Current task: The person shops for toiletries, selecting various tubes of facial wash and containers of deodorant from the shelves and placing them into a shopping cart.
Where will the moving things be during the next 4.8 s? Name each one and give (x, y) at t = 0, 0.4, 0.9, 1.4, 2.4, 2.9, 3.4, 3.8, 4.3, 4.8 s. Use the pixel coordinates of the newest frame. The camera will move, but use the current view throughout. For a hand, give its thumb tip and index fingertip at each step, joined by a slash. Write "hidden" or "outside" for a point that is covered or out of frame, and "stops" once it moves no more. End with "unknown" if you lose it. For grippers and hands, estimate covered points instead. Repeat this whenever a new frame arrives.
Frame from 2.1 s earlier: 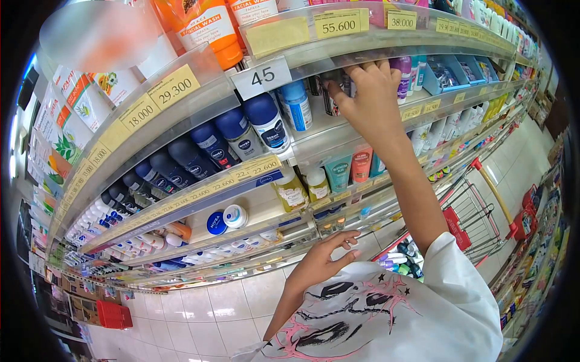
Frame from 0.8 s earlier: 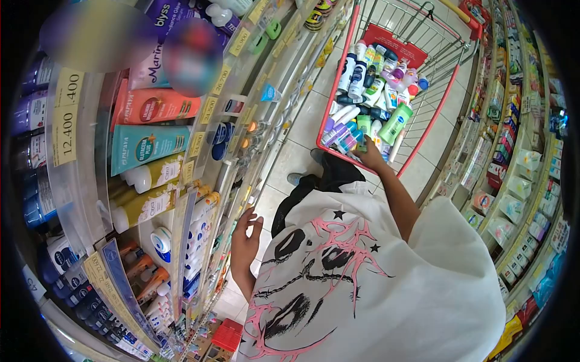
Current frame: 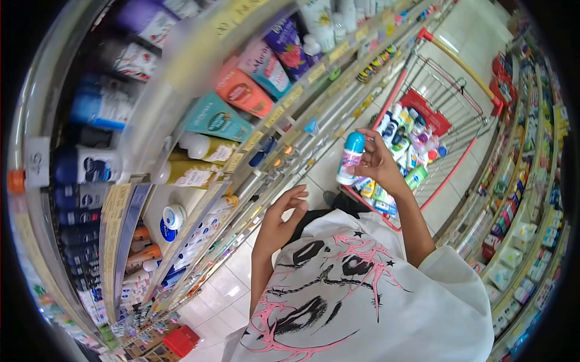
teal-capped pink roll-on deodorant: (351, 157) (295, 165) (249, 39) outside outside outside stops
teal-capped pink roll-on deodorant: hidden hidden hidden hidden hidden hidden (364, 180) (365, 178) (358, 164) (317, 164)
left hand: (306, 207)/(304, 187) (301, 203)/(293, 176) (289, 204)/(272, 173) (293, 210)/(288, 186) (299, 209)/(297, 186) (280, 208)/(279, 192) (279, 224)/(277, 214) (298, 218)/(294, 204) (328, 193)/(327, 165) (318, 195)/(292, 159)
right hand: (351, 172)/(359, 131) (297, 191)/(289, 127) (218, 84)/outside unknown

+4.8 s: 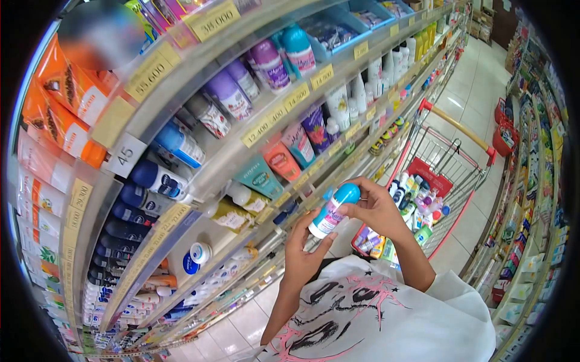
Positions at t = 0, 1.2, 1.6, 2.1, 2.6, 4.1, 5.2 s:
teal-capped pink roll-on deodorant: (333, 211) (330, 28) (329, 29) (322, 36) (312, 42) stops
left hand: (333, 236)/(315, 209) (330, 254)/(321, 226) (331, 250)/(324, 223) (331, 247)/(326, 223) (284, 191)/(271, 162) (299, 229)/(295, 211) (301, 235)/(297, 219)
right hand: (343, 211)/(342, 184) (336, 28)/(339, 2) (337, 28)/(341, 6) (330, 35)/(335, 11) (317, 43)/(319, 18) (313, 51)/(321, 22) (288, 54)/(293, 30)

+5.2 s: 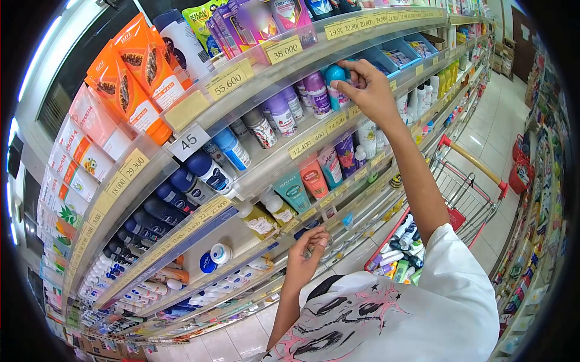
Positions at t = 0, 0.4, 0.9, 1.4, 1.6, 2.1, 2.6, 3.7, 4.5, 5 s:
lavender-capped roll-on deodorant: hidden hidden hidden hidden (380, 272) (377, 272) (386, 245) (305, 104) stops
left hand: (324, 242)/(323, 229) (323, 244)/(321, 231) (318, 247)/(317, 235) (324, 268)/(324, 262) (324, 274)/(325, 268) (315, 275)/(315, 269) (343, 261)/(343, 250) (329, 255)/(319, 232) (329, 259)/(324, 239) unknown
right hand: (334, 86)/(339, 66) (335, 85)/(338, 65) (392, 134)/(391, 137) (415, 269)/(419, 268) (408, 289)/(409, 287) (375, 268)/(390, 262) (387, 252)/(393, 233) (307, 106)/(318, 76) (301, 107)/(310, 86) (327, 93)/(329, 78)

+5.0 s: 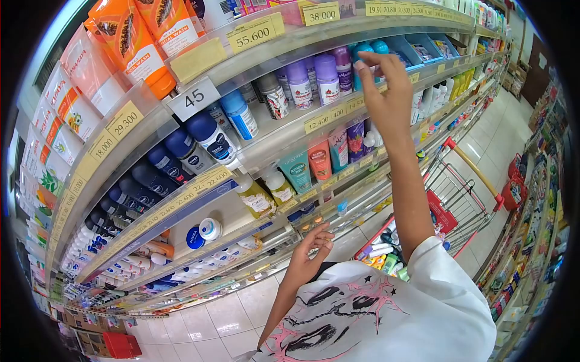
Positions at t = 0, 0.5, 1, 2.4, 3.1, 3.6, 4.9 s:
right hand: (358, 69)/(362, 54) (346, 62)/(361, 48) (321, 87)/(344, 78) (336, 61)/(353, 49) (341, 61)/(354, 50) (353, 97)/(363, 89) (332, 78)/(334, 59)

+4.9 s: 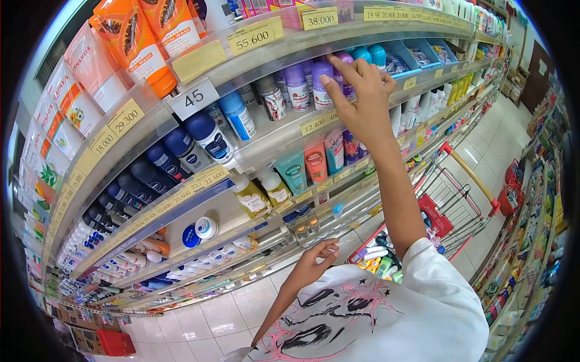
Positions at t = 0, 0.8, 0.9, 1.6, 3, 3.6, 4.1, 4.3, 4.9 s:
lavender-capped roll-on deodorant: hidden hidden hidden hidden hidden hidden (359, 255) (359, 255) (371, 257)
left hand: (336, 256)/(337, 241) (333, 254)/(333, 241) (332, 254)/(333, 240) (330, 255)/(331, 241) (329, 256)/(330, 242) (324, 256)/(325, 243) (325, 272)/(326, 265) (314, 274)/(314, 267) (306, 283)/(308, 276)
right hand: (328, 81)/(332, 63) (306, 81)/(330, 67) (307, 82)/(330, 66) (310, 82)/(321, 67) (317, 81)/(322, 64) (427, 148)/(421, 152) (382, 264)/(384, 264) (364, 258)/(371, 260) (370, 260)/(379, 253)

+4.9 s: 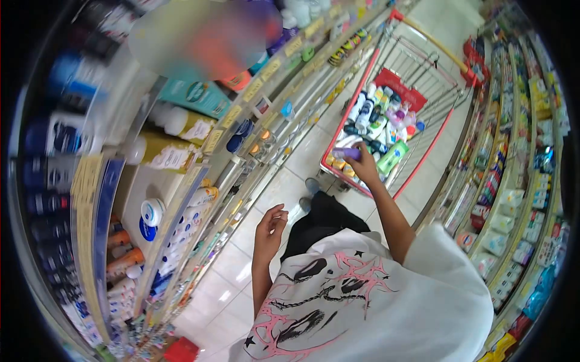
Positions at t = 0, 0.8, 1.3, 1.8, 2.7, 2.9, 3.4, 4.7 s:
lavender-capped roll-on deodorant: (346, 154) (268, 145) outside outside outside stops
left hand: (284, 218)/(283, 206) (280, 186)/(248, 156) (249, 191)/(219, 167) (259, 197)/(244, 172) (258, 199)/(246, 177) (266, 193)/(259, 174) (291, 186)/(291, 179) (316, 182)/(312, 174)
right hand: (346, 159)/(354, 147) (278, 128)/(261, 97) unknown

